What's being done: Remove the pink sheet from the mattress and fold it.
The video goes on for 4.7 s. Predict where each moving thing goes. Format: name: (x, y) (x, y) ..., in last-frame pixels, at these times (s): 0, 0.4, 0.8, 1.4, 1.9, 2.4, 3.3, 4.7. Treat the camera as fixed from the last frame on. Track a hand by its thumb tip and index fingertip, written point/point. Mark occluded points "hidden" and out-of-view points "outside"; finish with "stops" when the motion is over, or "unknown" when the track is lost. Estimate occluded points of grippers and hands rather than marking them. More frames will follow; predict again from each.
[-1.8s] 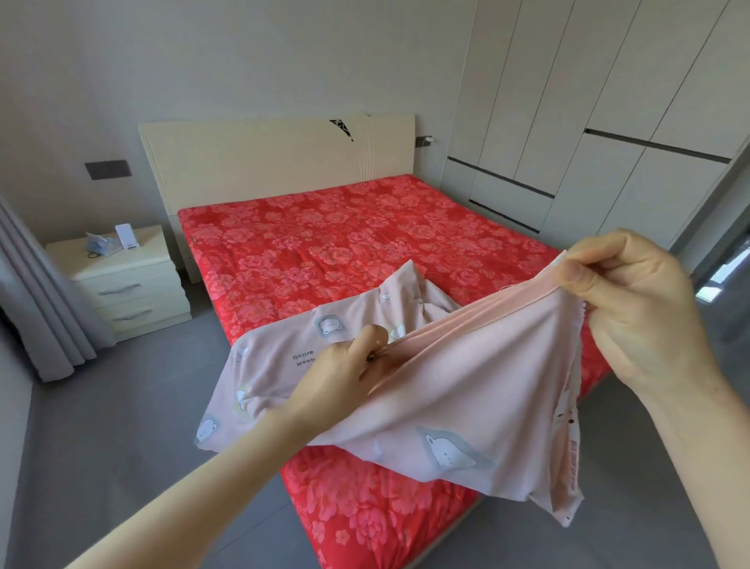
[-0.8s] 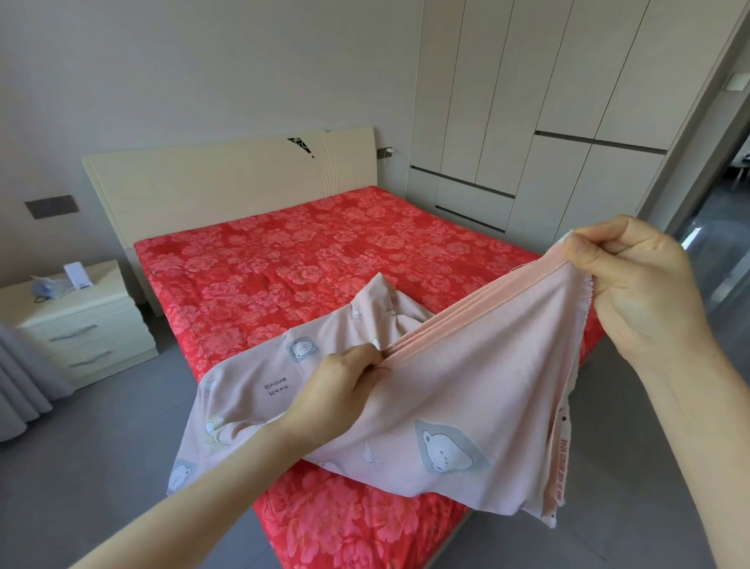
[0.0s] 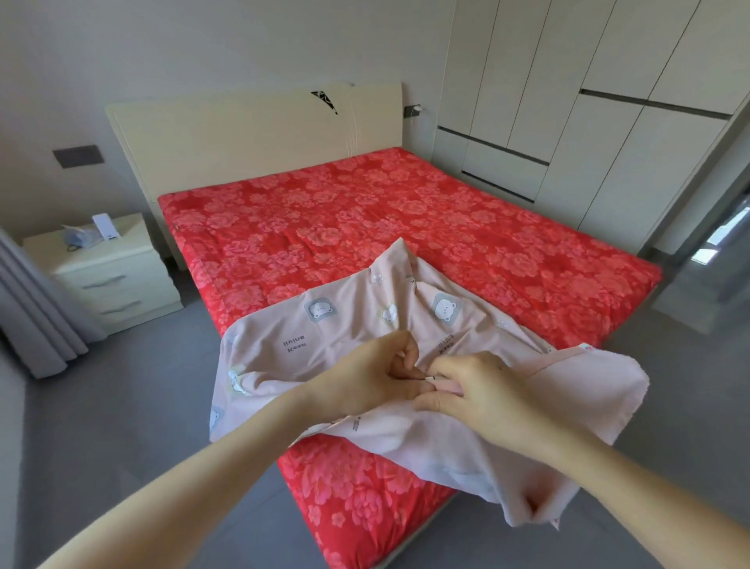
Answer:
pink bear-print sheet: (410, 428) (380, 380) (384, 355) (419, 297) (378, 283) (334, 271) (300, 298) (327, 207)
left hand: (426, 383)/(406, 367) (324, 384)/(304, 385) (335, 357)/(331, 363) (342, 266)/(340, 266) (365, 291)/(374, 297) (379, 321)/(374, 325) (269, 275)/(292, 281) (298, 168)/(286, 173)
right hand: (406, 394)/(445, 392) (405, 328)/(430, 335) (432, 290)/(438, 292) (483, 213)/(483, 227) (488, 212)/(480, 206) (461, 212)/(441, 212) (338, 339)/(380, 358) (378, 201)/(413, 237)

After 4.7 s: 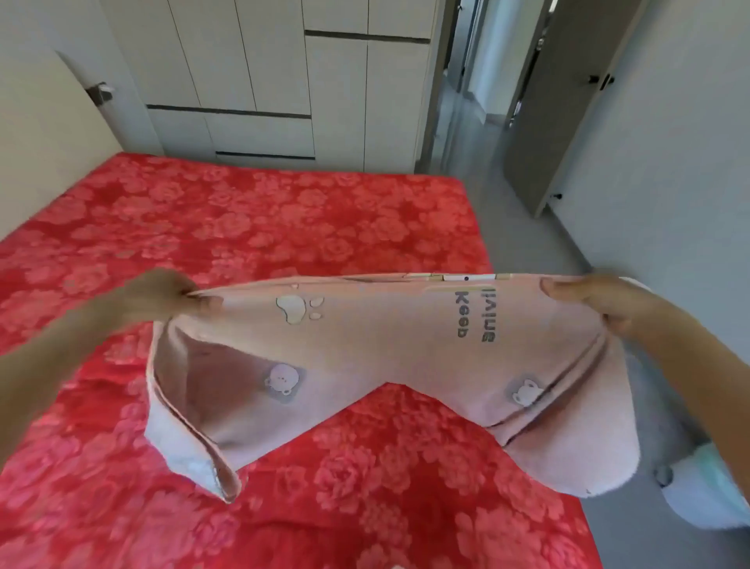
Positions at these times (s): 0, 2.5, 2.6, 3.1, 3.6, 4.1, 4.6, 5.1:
pink bear-print sheet: (387, 334) (382, 423) (395, 411) (455, 423) (494, 445) (509, 438) (532, 456) (556, 449)
left hand: (234, 299)/(197, 320) outside (293, 538)/(314, 531) (465, 512)/(481, 515) (476, 547)/(488, 523) (550, 543)/(536, 516) (624, 548)/(610, 547) (613, 540)/(602, 530)
right hand: (541, 293)/(527, 298) outside outside outside outside outside outside outside

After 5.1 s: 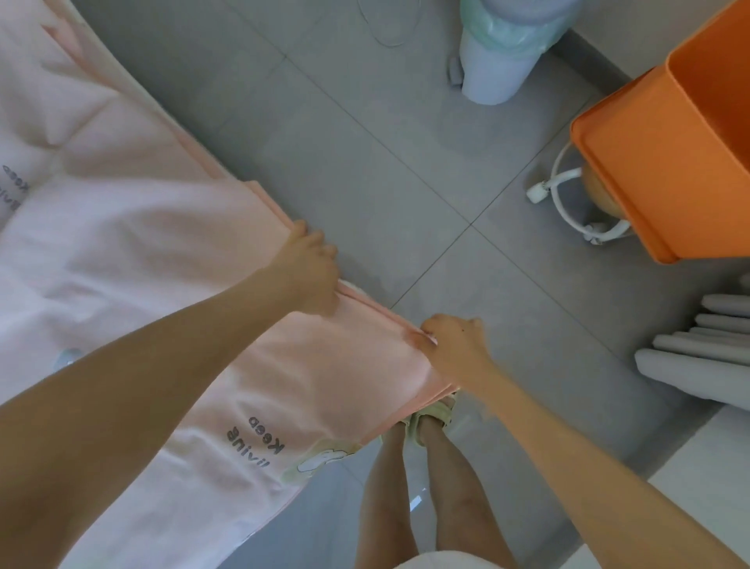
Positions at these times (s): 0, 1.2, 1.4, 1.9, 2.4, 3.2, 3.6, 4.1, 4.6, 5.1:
pink bear-print sheet: (152, 258) (74, 354) (74, 354) (74, 354) (74, 354) outside outside outside outside outside
left hand: (331, 284)/(325, 275) (163, 132)/(162, 151) (113, 10)/(122, 40) outside outside outside outside outside outside outside
right hand: (407, 327)/(432, 351) (314, 32)/(335, 63) outside outside outside outside outside outside outside outside

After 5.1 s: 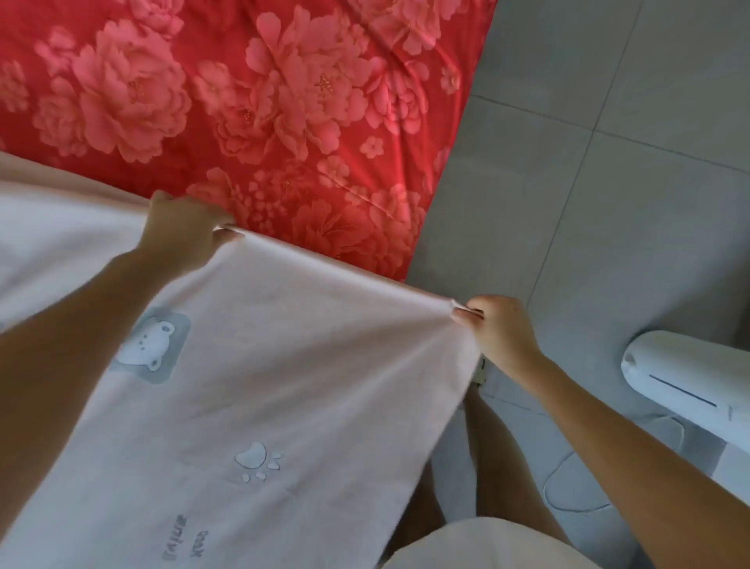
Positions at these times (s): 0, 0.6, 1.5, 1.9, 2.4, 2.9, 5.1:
pink bear-print sheet: (217, 381) (3, 417) outside outside outside outside outside
left hand: (228, 233)/(219, 228) (115, 275)/(95, 260) outside outside outside outside outside
right hand: (451, 307)/(485, 324) (239, 217)/(248, 210) (18, 283)/(29, 290) outside (112, 267)/(97, 291) outside outside

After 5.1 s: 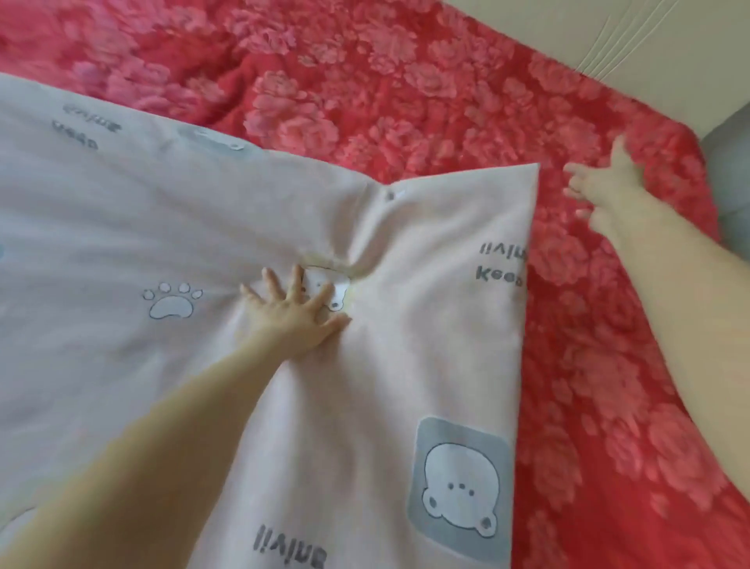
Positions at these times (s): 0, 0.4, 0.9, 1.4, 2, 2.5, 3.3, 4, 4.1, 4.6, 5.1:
pink bear-print sheet: (211, 334) (263, 331) (257, 330) (71, 424) stops
left hand: (347, 311)/(330, 281) (354, 285)/(344, 255) (350, 279)/(340, 249) (349, 281)/(340, 250) (348, 288)/(340, 257) outside unknown
right hand: (570, 178)/(612, 148) (496, 247)/(501, 259) (522, 228)/(522, 225) (457, 318)/(473, 304) (407, 423)/(425, 387) outside unknown

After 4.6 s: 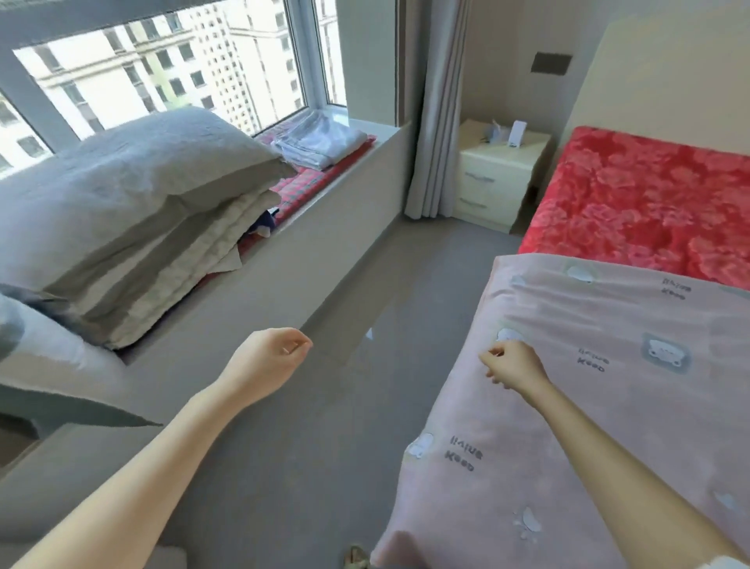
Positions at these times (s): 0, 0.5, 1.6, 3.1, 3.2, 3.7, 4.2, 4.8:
pink bear-print sheet: (604, 411) (604, 411) (604, 411) (637, 391) (640, 357) (650, 393) (649, 377) (651, 394)
left hand: (305, 342)/(313, 348) (363, 218)/(364, 226) (501, 259)/(499, 260) (546, 201)/(545, 204) (550, 175)/(551, 180) (534, 216)/(531, 217) (533, 216)/(526, 213) (572, 209)/(570, 212)
right hand: (485, 356)/(487, 369) (465, 277)/(467, 287) (518, 251)/(521, 252) (562, 229)/(559, 241) (577, 215)/(571, 226) (562, 239)/(564, 247) (561, 232)/(562, 246) (559, 222)/(560, 226)

